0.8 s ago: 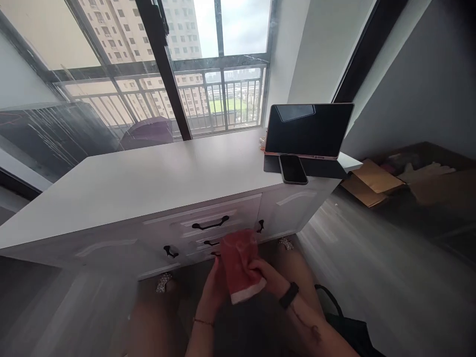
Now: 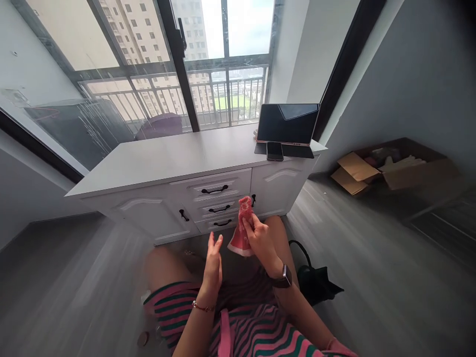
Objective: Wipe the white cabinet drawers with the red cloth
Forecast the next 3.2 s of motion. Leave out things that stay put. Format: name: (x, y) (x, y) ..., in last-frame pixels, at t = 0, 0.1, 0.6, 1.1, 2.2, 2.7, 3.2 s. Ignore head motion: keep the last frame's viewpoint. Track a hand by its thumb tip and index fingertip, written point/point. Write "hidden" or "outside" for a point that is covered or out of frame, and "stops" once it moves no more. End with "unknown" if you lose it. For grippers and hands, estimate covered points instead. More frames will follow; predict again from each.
red cloth with white trim: (242, 227) (236, 228) (219, 229) (216, 226) (250, 229) (256, 219) (246, 230)
left hand: (221, 235)/(214, 228) (222, 232)/(229, 228) (220, 224)/(215, 218) (215, 215)/(215, 212) (197, 258)/(200, 256) (220, 229)/(224, 228) unknown
right hand: (242, 219)/(240, 220) (234, 220)/(232, 223) (224, 223)/(228, 218) (218, 218)/(217, 215) (249, 221)/(248, 227) (253, 213)/(252, 218) (243, 222)/(244, 223)

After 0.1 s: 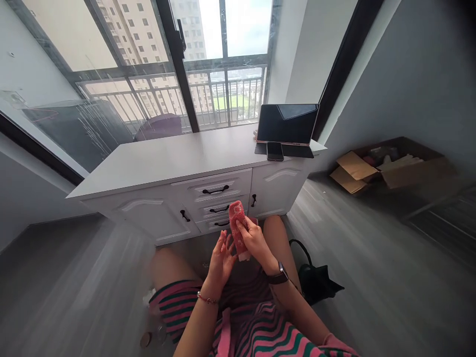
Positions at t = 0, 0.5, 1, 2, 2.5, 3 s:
red cloth with white trim: (238, 228) (220, 230) (217, 226) (251, 229) (257, 219) (247, 230)
left hand: (224, 232)/(230, 228) (222, 225)/(217, 219) (217, 215)/(217, 213) (200, 258)/(202, 257) (222, 230)/(226, 229) unknown
right hand: (236, 221)/(234, 223) (226, 224)/(230, 218) (220, 219)/(218, 215) (251, 221)/(250, 227) (255, 213)/(254, 218) (244, 222)/(245, 224)

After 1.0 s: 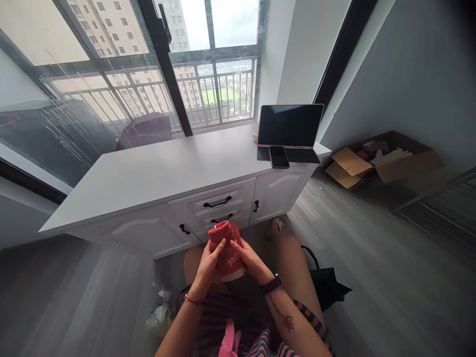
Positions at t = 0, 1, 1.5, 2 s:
red cloth with white trim: (227, 250) (265, 250) (270, 238) (258, 249)
left hand: (226, 238)/(224, 233) (213, 294)/(213, 287) (232, 254)/(235, 250) unknown
right hand: (230, 243)/(225, 235) (263, 241)/(262, 247) (267, 232)/(266, 236) (254, 239)/(255, 241)

